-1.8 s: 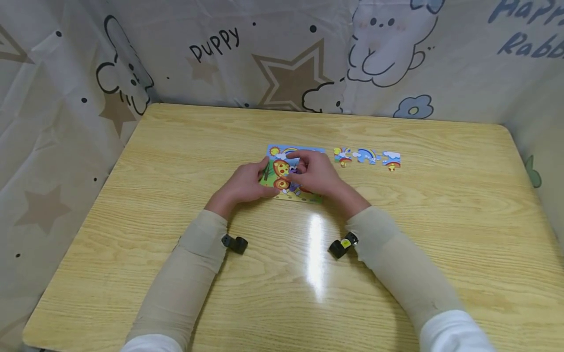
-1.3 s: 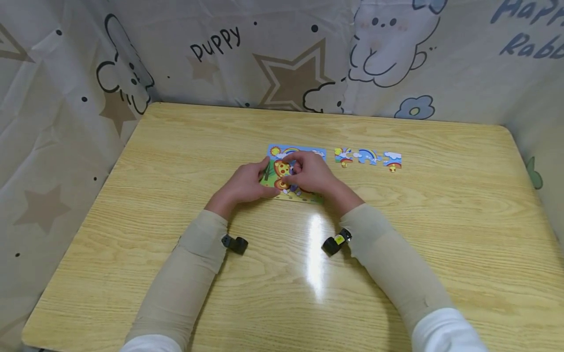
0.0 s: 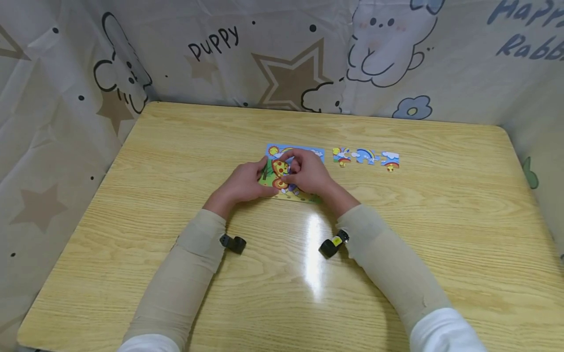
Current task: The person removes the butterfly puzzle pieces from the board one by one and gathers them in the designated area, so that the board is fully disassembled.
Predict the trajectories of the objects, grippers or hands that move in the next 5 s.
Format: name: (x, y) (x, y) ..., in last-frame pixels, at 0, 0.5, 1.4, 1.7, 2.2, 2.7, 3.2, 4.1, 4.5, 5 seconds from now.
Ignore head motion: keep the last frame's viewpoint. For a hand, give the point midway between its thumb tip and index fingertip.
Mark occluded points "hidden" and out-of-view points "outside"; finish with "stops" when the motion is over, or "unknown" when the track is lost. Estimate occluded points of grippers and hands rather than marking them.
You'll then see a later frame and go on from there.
yellow wing puzzle piece with green tree: (277, 168) (277, 169) (279, 169) (283, 169) (305, 170) (323, 172) (338, 174) (346, 172) stops
right hand: (281, 171) (282, 170) (282, 170) (287, 171) (304, 172) (323, 173) (337, 175) (346, 176) (343, 173) (318, 171)

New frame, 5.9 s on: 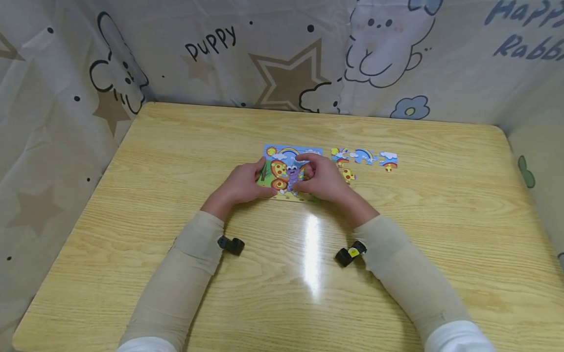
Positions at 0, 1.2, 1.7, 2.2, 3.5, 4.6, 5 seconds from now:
purple butterfly face puzzle piece: (293, 174) (292, 173) (292, 173) (292, 174) (292, 173) (296, 174) (310, 176)
right hand: (292, 173) (293, 172) (296, 172) (297, 171) (292, 172) (298, 175) (310, 177)

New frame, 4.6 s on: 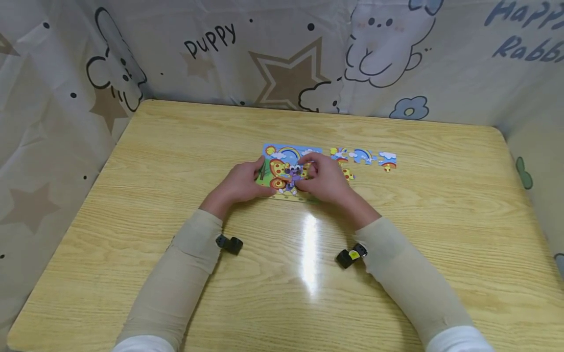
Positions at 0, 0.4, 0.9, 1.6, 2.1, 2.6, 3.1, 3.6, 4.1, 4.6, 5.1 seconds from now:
purple butterfly face puzzle piece: (295, 173) (309, 175) (328, 176) (351, 177) (362, 177) stops
right hand: (297, 174) (310, 176) (328, 178) (351, 178) (362, 180) (365, 180) (365, 181) (360, 177) (345, 176) (339, 169) (340, 168)

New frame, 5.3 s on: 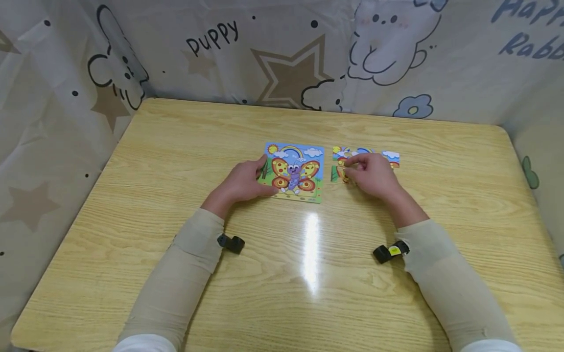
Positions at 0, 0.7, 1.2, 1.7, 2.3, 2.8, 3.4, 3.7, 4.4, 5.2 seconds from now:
yellow wing puzzle piece with red rim: (310, 172) (310, 172) (310, 173) (310, 172) (310, 172) (310, 172) (310, 172) (310, 172) (309, 173) (329, 177)
right hand: (342, 168) (316, 174) (312, 174) (313, 174) (314, 176) (312, 174) (313, 173) (313, 174) (313, 176) (332, 180)

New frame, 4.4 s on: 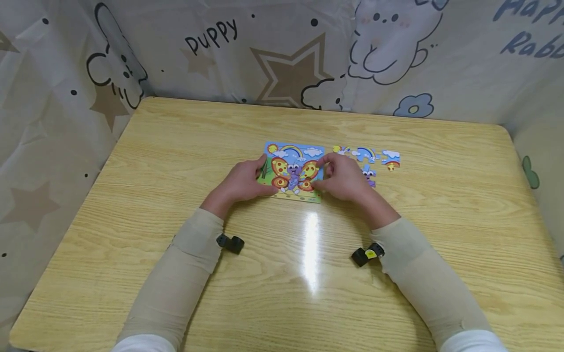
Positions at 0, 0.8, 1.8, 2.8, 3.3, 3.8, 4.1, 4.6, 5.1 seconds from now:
yellow wing puzzle piece with red rim: (309, 173) (328, 177) (366, 178) (392, 180) stops
right hand: (313, 176) (332, 180) (370, 181) (393, 183) (396, 184) (389, 179) (379, 177) (351, 175) (326, 175)

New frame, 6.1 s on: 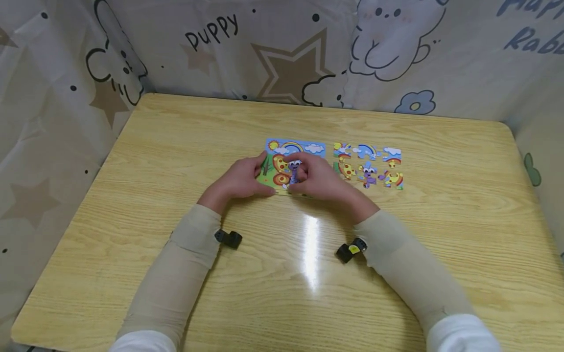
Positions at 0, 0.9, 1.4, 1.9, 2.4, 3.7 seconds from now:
grass corner puzzle piece with orange wing: (277, 181) (276, 180) (276, 179) (277, 180) (278, 181) (291, 180)
right hand: (285, 174) (278, 178) (278, 177) (280, 177) (281, 181) (294, 181)

